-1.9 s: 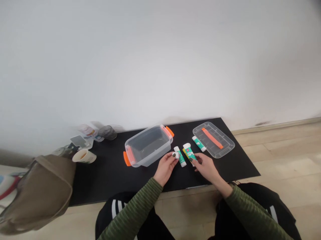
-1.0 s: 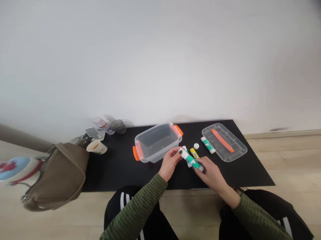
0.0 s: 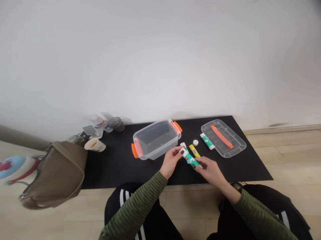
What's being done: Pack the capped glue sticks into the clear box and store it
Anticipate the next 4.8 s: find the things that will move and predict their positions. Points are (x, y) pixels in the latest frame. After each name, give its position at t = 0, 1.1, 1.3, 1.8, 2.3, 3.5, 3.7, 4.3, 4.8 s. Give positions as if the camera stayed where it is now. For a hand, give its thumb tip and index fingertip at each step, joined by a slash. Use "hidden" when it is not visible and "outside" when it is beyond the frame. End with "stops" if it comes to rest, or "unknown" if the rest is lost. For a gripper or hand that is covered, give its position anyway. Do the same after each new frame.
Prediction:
green and white glue stick: (192, 161) (201, 154) (205, 151) (204, 152) stops
green and white glue stick: (207, 141) (207, 141) (207, 141) (207, 141) (206, 139) (191, 154) (191, 156) stops
white glue stick cap: (184, 152) (193, 148) (199, 145) stops
white glue stick cap: (196, 142) (196, 142) (196, 141) hidden hidden (178, 148) (179, 149) (181, 152) (182, 154)
left hand: (184, 151)/(185, 148) (192, 147)/(193, 142) (197, 143)/(200, 139) (197, 142)/(201, 142) (192, 144)/(196, 140) (176, 149)/(179, 146) (176, 149)/(178, 146) (179, 152)/(180, 148) (181, 154)/(182, 148)
right hand: (194, 166)/(193, 161) (204, 160)/(202, 157) (208, 156)/(208, 154) (205, 157)/(207, 157) (208, 145)/(208, 143) (195, 161)/(193, 154) (196, 162)/(192, 155) (198, 162)/(195, 155) (197, 163)/(196, 156)

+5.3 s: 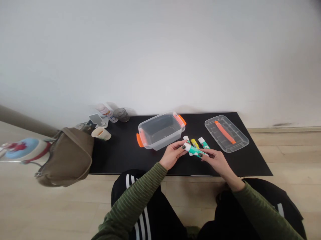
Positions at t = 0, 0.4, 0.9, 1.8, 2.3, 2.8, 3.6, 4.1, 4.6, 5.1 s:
clear plastic box with orange latches: (161, 131) (161, 131) (163, 132) (164, 146) (165, 148) (166, 148) (170, 150) (171, 150) (173, 151) (169, 146)
green and white glue stick: (205, 144) (205, 144) (205, 144) (205, 144) (205, 144) (206, 144) (204, 136) (166, 149) (166, 153) (160, 155)
green and white glue stick: (196, 151) (189, 161) (187, 158) (151, 153) (152, 160) stops
white glue stick cap: (201, 140) (201, 140) (201, 140) (201, 140) (201, 140) (202, 140) (203, 128) (162, 143) (162, 145) (155, 148)
white glue stick cap: (187, 147) (184, 151) (182, 149) (148, 148) (147, 153) stops
left hand: (186, 147)/(187, 142) (169, 140)/(172, 136) (146, 131)/(145, 130) (145, 154)/(140, 147) (146, 155)/(143, 148) (145, 154)/(142, 148) (148, 155)/(146, 148) (150, 156)/(148, 148) (150, 156)/(148, 148) (147, 153)/(144, 147)
right hand: (201, 155)/(198, 151) (191, 165)/(190, 166) (189, 163)/(187, 164) (154, 159)/(156, 157) (169, 153)/(165, 150) (208, 146)/(208, 143) (203, 142)/(205, 136) (166, 151)/(169, 150) (166, 152)/(170, 151) (201, 141)/(201, 140)

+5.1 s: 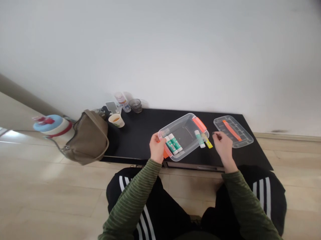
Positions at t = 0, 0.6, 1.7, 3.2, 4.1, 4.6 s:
clear plastic box with orange latches: (183, 137) (181, 136) (185, 138) (186, 138) (196, 137) (203, 139)
green and white glue stick: (176, 143) (174, 143) (175, 143) (177, 142) (189, 141) (192, 141)
green and white glue stick: (171, 145) (170, 146) (171, 146) (172, 145) (184, 143) (187, 143)
green and white glue stick: (200, 139) (196, 136) (180, 137) (181, 141) (193, 140) (197, 141)
yellow glue stick: (207, 141) (207, 141) (207, 141) (208, 140) (202, 132) (201, 141)
white glue stick cap: (171, 137) (170, 137) (172, 136) (173, 136) (186, 134) (190, 134)
white glue stick cap: (167, 139) (165, 140) (167, 138) (168, 138) (181, 136) (185, 135)
left hand: (165, 140)/(163, 134) (163, 140)/(160, 135) (168, 140)/(166, 134) (168, 139)/(166, 134) (179, 136)/(178, 129) (184, 136)/(183, 129)
right hand: (214, 134)/(213, 134) (196, 140)/(200, 140) (183, 140)/(185, 141) (207, 140)/(209, 139) (204, 135)/(204, 134) (202, 144)/(202, 143)

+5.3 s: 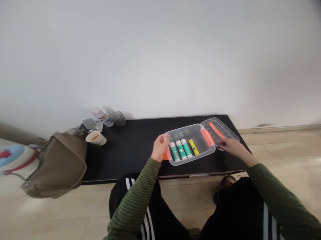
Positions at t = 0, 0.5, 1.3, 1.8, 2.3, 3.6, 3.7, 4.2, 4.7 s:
clear lid with orange handle: (220, 132) (220, 131) (217, 122) (194, 140) (193, 144) stops
green and white glue stick: (187, 148) (191, 146) (197, 149) (197, 149) (197, 151) stops
yellow glue stick: (194, 147) (198, 146) (202, 150) (201, 149) (202, 151) stops
left hand: (170, 141)/(169, 136) (170, 141)/(169, 135) (175, 139)/(174, 133) (165, 131)/(174, 136) (174, 137)/(174, 136) (175, 145)/(173, 141) (174, 145)/(172, 140) (173, 146)/(167, 138) (173, 145)/(167, 138)
right hand: (220, 145)/(219, 144) (220, 144)/(221, 145) (239, 126)/(236, 126) (210, 123)/(206, 125) (203, 127)/(202, 130) (209, 142)/(207, 139) (209, 142)/(208, 138) stops

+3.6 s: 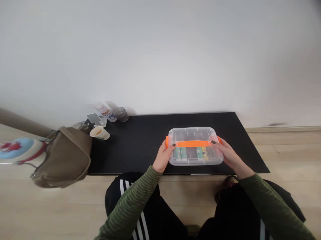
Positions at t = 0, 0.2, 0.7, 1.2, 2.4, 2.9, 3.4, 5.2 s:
clear plastic box with orange latches: (195, 147) (195, 148) (195, 148) (195, 148) hidden (194, 146) (194, 146) (184, 188)
clear lid with orange handle: (195, 144) (195, 144) (195, 144) (195, 144) hidden (194, 142) (194, 141) (184, 183)
white cabinet drawer: (200, 175) (200, 175) (200, 175) (200, 175) (200, 175) (201, 172) (204, 179) (210, 202)
left hand: (175, 144)/(174, 139) (175, 144)/(173, 138) (174, 144)/(169, 135) (174, 144)/(169, 136) unknown
right hand: (212, 142)/(211, 138) (213, 142)/(212, 137) (212, 142)/(212, 133) (212, 142)/(211, 134) (204, 183)/(201, 181) (199, 175)/(202, 174) (199, 186)/(202, 185) (196, 179)/(195, 176)

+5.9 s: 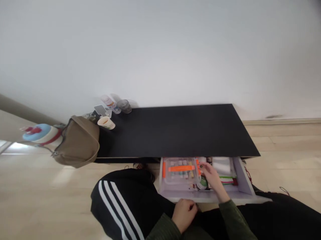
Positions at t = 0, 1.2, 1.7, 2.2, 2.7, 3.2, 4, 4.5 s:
clear plastic box with orange latches: (181, 171) hidden hidden hidden hidden hidden (182, 170) (205, 181)
clear lid with orange handle: (181, 168) hidden hidden hidden hidden hidden (182, 167) (204, 175)
white cabinet drawer: (206, 183) hidden (201, 164) (201, 164) (200, 160) (200, 162) (205, 186) (205, 186)
right hand: (201, 168)/(199, 164) (197, 173)/(194, 173) (251, 188)/(248, 145) (210, 155)/(205, 143) (197, 160)/(198, 161) (196, 164)/(198, 165) (195, 169)/(197, 170) (216, 178)/(217, 174)

